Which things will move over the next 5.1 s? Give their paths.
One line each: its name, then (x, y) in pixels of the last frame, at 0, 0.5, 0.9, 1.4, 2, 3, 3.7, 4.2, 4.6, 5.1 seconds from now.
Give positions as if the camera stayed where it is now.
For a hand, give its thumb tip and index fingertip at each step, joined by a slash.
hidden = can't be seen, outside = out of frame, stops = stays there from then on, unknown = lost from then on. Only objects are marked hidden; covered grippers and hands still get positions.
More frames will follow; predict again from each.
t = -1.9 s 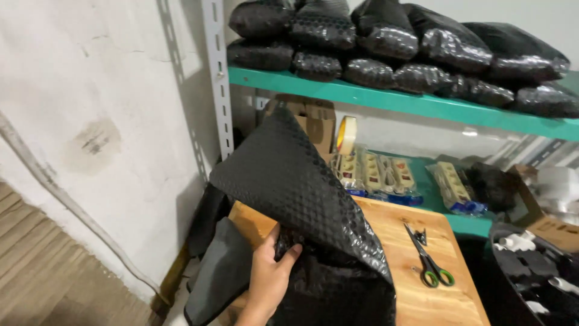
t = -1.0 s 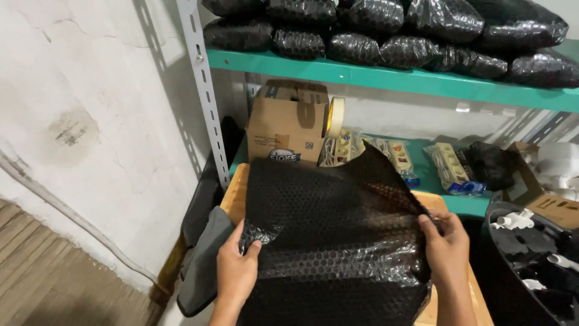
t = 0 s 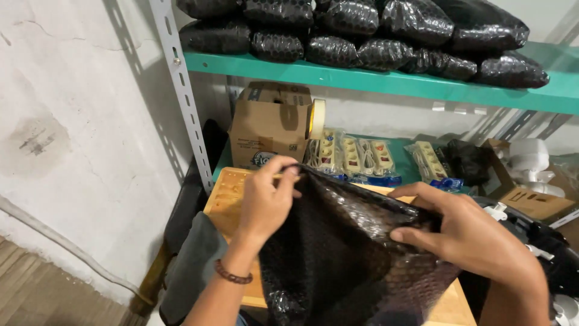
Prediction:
black bubble wrap sheet: (353, 254) (359, 229) (402, 214) (325, 205) (323, 201) (318, 190) (322, 219) (323, 226) stops
left hand: (295, 170)/(302, 170) (265, 137)/(265, 142) (316, 218)/(290, 182) (264, 150)/(273, 142) (265, 132)/(267, 125) (243, 234)/(251, 219) (242, 261)/(249, 255) (257, 261)/(250, 245) (217, 252)/(212, 233) (222, 257)/(204, 233)
right hand: (393, 236)/(387, 199) (455, 177)/(471, 165) (562, 174)/(570, 145) (451, 156)/(440, 148) (452, 172)/(450, 158) (432, 258)/(408, 225) (406, 284)/(413, 262) (396, 281)/(398, 253) (398, 286)/(401, 257) (360, 264)/(366, 236)

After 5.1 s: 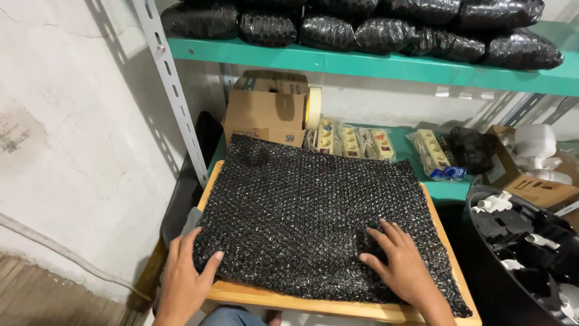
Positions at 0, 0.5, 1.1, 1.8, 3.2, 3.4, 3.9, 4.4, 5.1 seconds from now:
black bubble wrap sheet: (321, 222) (321, 225) (322, 226) (321, 228) (321, 230) (320, 230) (317, 230) (320, 230) (325, 235)
left hand: (219, 253)/(200, 228) (195, 250)/(192, 239) (194, 251)/(189, 260) (218, 247)/(210, 227) (222, 244)/(207, 222) (204, 241)/(190, 234) (195, 240)/(188, 231) (198, 247)/(190, 230) (228, 245)/(208, 223)
right hand: (362, 257)/(368, 228) (353, 266)/(355, 233) (354, 267)/(357, 234) (353, 267)/(355, 235) (332, 255)/(337, 224) stops

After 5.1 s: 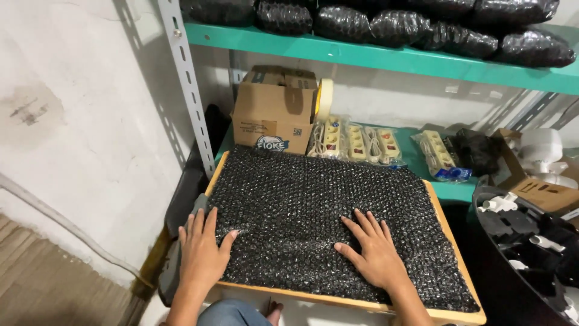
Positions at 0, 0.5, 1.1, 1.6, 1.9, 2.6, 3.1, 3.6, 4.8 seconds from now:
black bubble wrap sheet: (330, 225) (330, 224) (302, 216) stops
left hand: (233, 231)/(215, 209) (226, 233)/(216, 210) (217, 233)/(209, 214) (193, 232)/(191, 221) (201, 220)/(201, 211) (314, 240)/(301, 211) (353, 201)/(341, 176) (374, 141)/(376, 134) (363, 128)/(359, 134)
right hand: (336, 244)/(341, 217) (336, 245)/(340, 218) (338, 244)/(341, 216) (334, 241)/(336, 215) (323, 242)/(324, 216) (328, 229)/(331, 204) (348, 205)/(350, 183) (380, 140)/(378, 138) (373, 171)/(373, 163)

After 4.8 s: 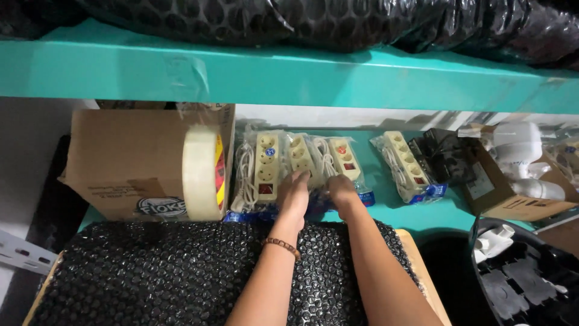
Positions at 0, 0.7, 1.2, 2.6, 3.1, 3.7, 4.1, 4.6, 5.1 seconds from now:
bagged cream power strip: (300, 161) (315, 166) (336, 152) outside outside outside outside outside outside
left hand: (307, 169)/(304, 171) (310, 171)/(309, 174) (314, 162)/(310, 167) outside/(210, 289) outside outside outside outside outside
right hand: (329, 205)/(329, 191) (328, 167)/(337, 171) (344, 144)/(358, 158) (393, 311)/(373, 279) outside outside outside outside outside

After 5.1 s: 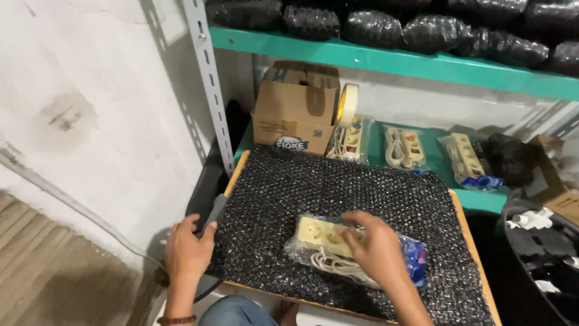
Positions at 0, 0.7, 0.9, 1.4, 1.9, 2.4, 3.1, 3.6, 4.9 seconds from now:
bagged cream power strip: (348, 249) (350, 253) (370, 256) (344, 253) (349, 250) (346, 249) (348, 250) (367, 258) (360, 254)
gray and blue cloth: (210, 231) (210, 212) (296, 229) (339, 217) (354, 234) (382, 249) (412, 248) (318, 235) (321, 232)
left hand: (212, 224)/(199, 216) (192, 209)/(181, 208) (286, 226)/(284, 224) (314, 243)/(307, 214) (315, 245)/(306, 212) (315, 244)/(306, 212) (299, 242)/(295, 215) (288, 245)/(280, 252) (301, 248)/(292, 251)
right hand: (340, 231)/(342, 218) (316, 236)/(313, 227) (339, 253)/(333, 194) (336, 230)/(332, 201) (327, 245)/(332, 222) (365, 250)/(371, 229) (408, 243)/(413, 227) (300, 258)/(290, 233) (316, 222)/(310, 209)

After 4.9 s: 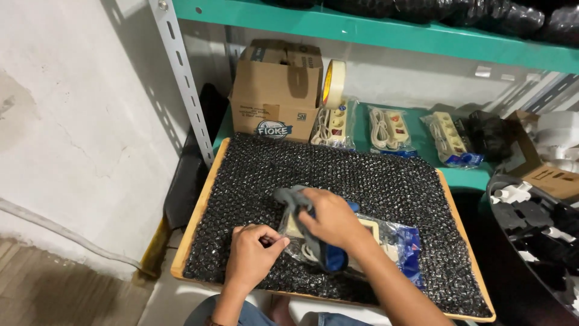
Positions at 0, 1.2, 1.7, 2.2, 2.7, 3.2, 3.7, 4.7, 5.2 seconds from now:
bagged cream power strip: (351, 243) (337, 243) (336, 241) (336, 240) (342, 240) (337, 236) (356, 237) stops
gray and blue cloth: (309, 222) (343, 232) (402, 257) (419, 238) (312, 278) (413, 280) (337, 269) (149, 262) (206, 248)
left hand: (289, 241)/(280, 245) (288, 243)/(292, 216) (289, 244)/(293, 215) (284, 241)/(281, 222) (282, 244)/(285, 228) (285, 242)/(283, 224) (292, 264)/(294, 246) (146, 267)/(118, 243) (211, 238)/(194, 230)
right hand: (303, 212)/(297, 198) (326, 263)/(324, 223) (405, 265)/(401, 234) (427, 250)/(425, 220) (320, 309)/(302, 274) (419, 293)/(408, 266) (338, 277)/(335, 242) (214, 271)/(213, 272) (220, 245)/(223, 242)

